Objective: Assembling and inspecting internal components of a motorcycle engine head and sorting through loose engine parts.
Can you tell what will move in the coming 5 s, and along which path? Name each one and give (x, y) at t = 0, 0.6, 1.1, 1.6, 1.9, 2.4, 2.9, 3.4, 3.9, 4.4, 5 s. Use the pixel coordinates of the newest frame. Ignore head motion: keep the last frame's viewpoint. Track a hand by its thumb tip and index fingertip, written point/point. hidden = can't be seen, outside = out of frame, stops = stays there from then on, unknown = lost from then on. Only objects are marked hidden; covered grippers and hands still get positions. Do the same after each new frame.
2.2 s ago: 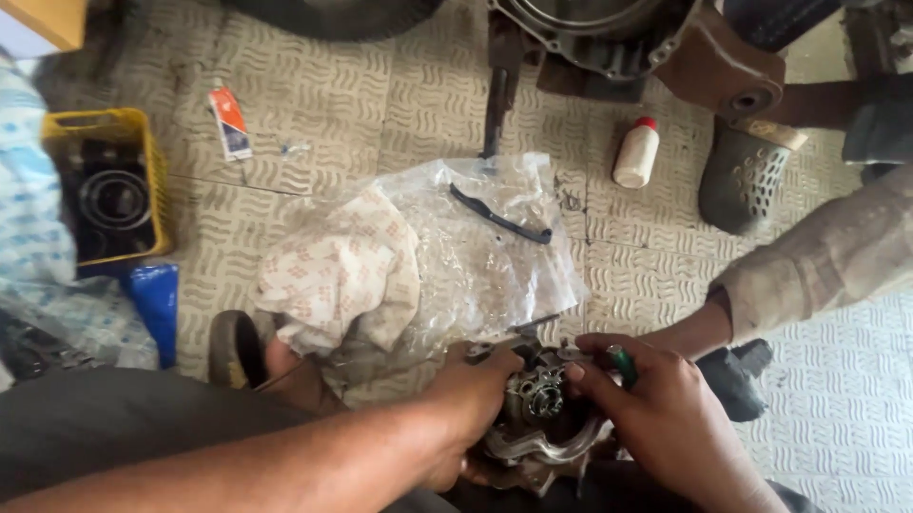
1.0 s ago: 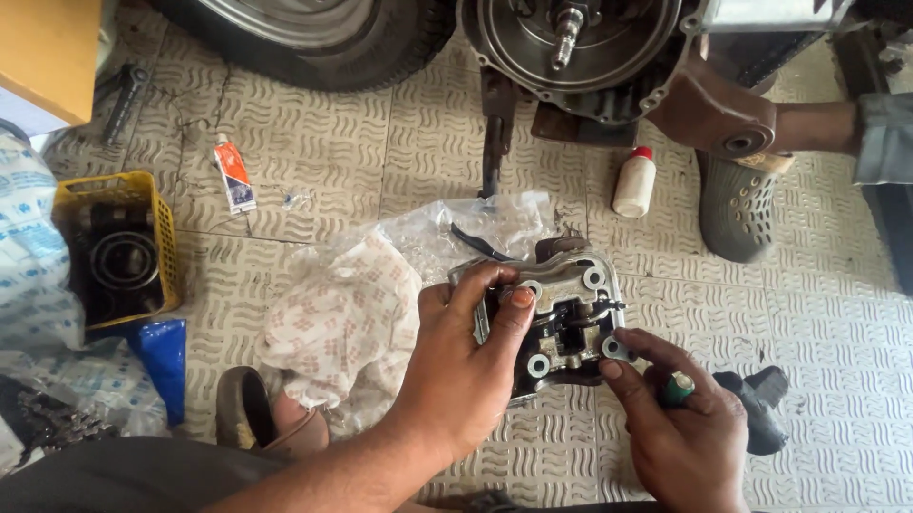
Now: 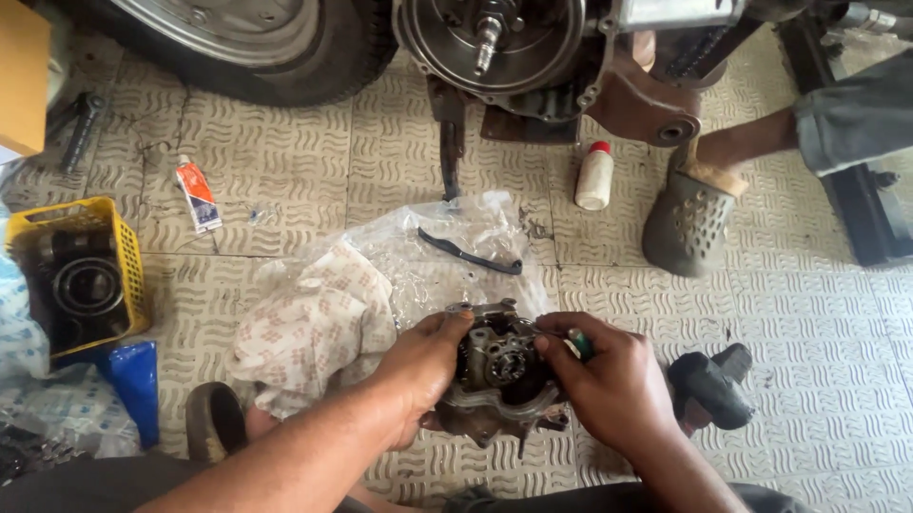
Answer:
metal engine cylinder head: (496, 370) (501, 362) (488, 360) (489, 357) (496, 355) (476, 359) (488, 359) (503, 358) (531, 366) (506, 358) (504, 366)
green-handled screwdriver: (576, 345) (594, 334) (536, 369) (528, 379) (564, 420) (491, 339) (517, 347) (657, 367) (480, 448) (556, 425) (564, 380)
steel rocker shaft pin: hidden hidden hidden hidden hidden hidden hidden (554, 356) (445, 431) (517, 407) (506, 340)
left hand: (470, 309)/(470, 326) (456, 298)/(470, 320) (454, 295)/(462, 315) (457, 291)/(461, 315) (461, 293)/(465, 323) (445, 290)/(463, 322) (459, 289)/(454, 311) (446, 285)/(446, 311) (469, 288)/(474, 325) (453, 288)/(454, 310) (454, 291)/(454, 311)
right hand: (538, 337)/(549, 327) (628, 315)/(591, 309) (517, 358)/(523, 349) (502, 373)/(502, 353) (517, 406)/(513, 386) (469, 342)/(477, 322) (485, 353)/(518, 351) (583, 381)/(585, 379) (454, 464)/(463, 422) (542, 450)/(518, 364) (521, 355)/(534, 329)

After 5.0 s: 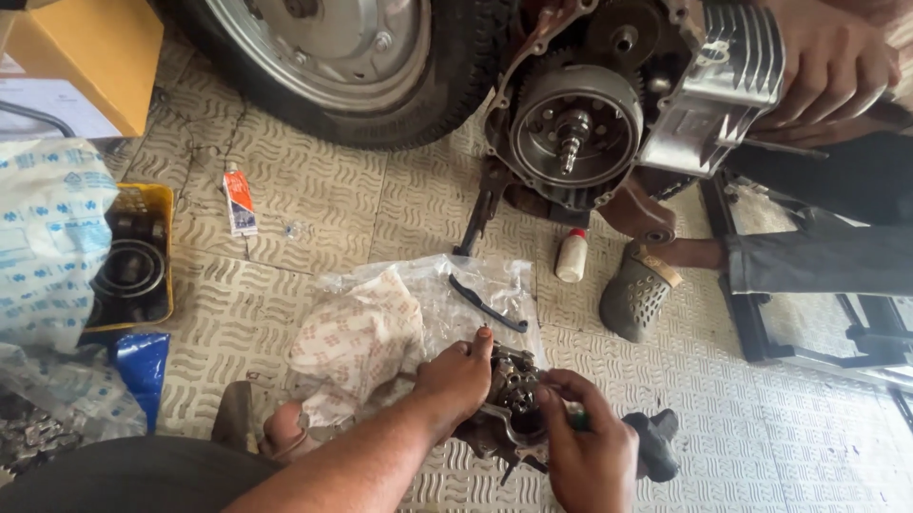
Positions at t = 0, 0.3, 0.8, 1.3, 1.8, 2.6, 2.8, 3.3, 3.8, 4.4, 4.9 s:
green-handled screwdriver: (578, 419) (550, 422) (546, 413) (555, 401) (561, 411) (570, 429) (569, 428) (587, 411) (584, 415) (602, 405) (571, 402)
left hand: (483, 331)/(466, 350) (479, 330)/(470, 352) (480, 328)/(470, 355) (492, 334)/(471, 349) (501, 338)/(473, 352) (517, 344)/(479, 359) (517, 345)/(485, 363) (503, 335)/(484, 357) (513, 335)/(497, 352) (499, 344)/(486, 360) (511, 361)/(479, 345)
right hand: (545, 393)/(555, 374) (521, 396)/(536, 379) (510, 397)/(528, 392) (523, 395)/(534, 396) (590, 397)/(575, 393) (566, 409)/(553, 404) (562, 407)/(548, 407) (596, 402)/(578, 399) (583, 398)/(566, 399) (606, 394)/(599, 389) (567, 383)/(528, 393)

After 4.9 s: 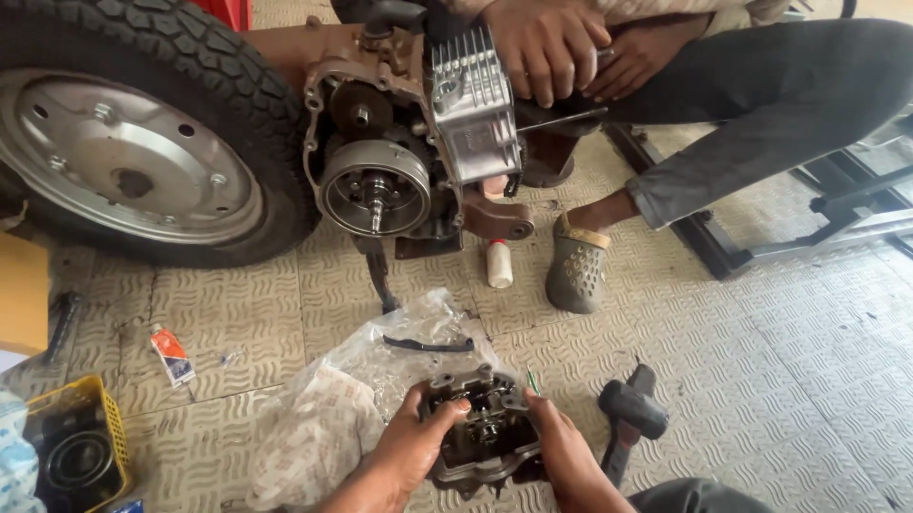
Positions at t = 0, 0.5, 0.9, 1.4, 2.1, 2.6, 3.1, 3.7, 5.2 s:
metal engine cylinder head: (478, 427) (469, 406) (466, 407) (463, 412) (457, 415) (461, 411) stops
left hand: (462, 400)/(441, 393) (436, 400)/(436, 368) (435, 405)/(432, 377) (435, 410)/(420, 418) (430, 412)/(412, 419) (430, 412)/(416, 413) (432, 415)/(419, 408) (434, 414)/(417, 412) (428, 405)/(423, 405)
right hand: (531, 393)/(506, 417) (522, 378)/(489, 382) (516, 379)/(502, 382) (484, 414)/(500, 394) (470, 434)/(489, 379) (477, 431)/(494, 374) (489, 428)/(496, 377) stops

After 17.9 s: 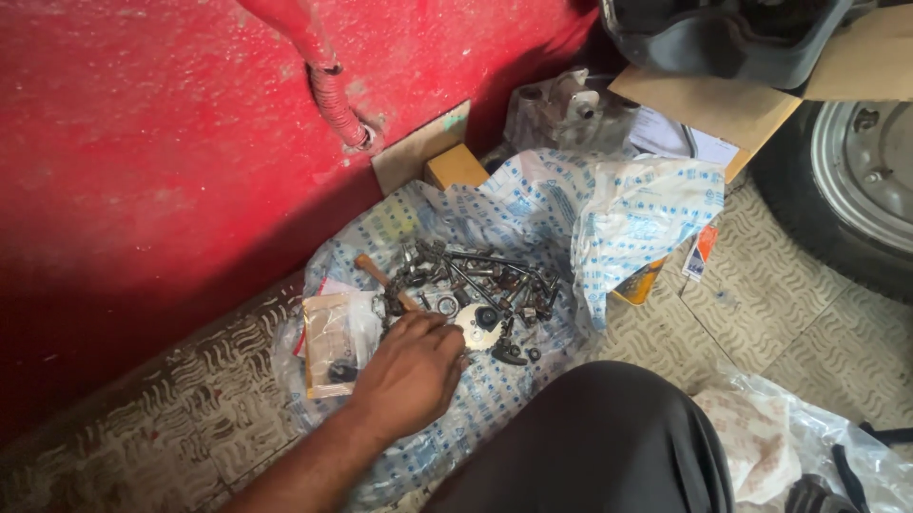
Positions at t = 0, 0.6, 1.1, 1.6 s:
left hand: (461, 362)/(455, 344) (364, 433)/(358, 412) (365, 465)/(357, 443) (377, 433)/(369, 414)

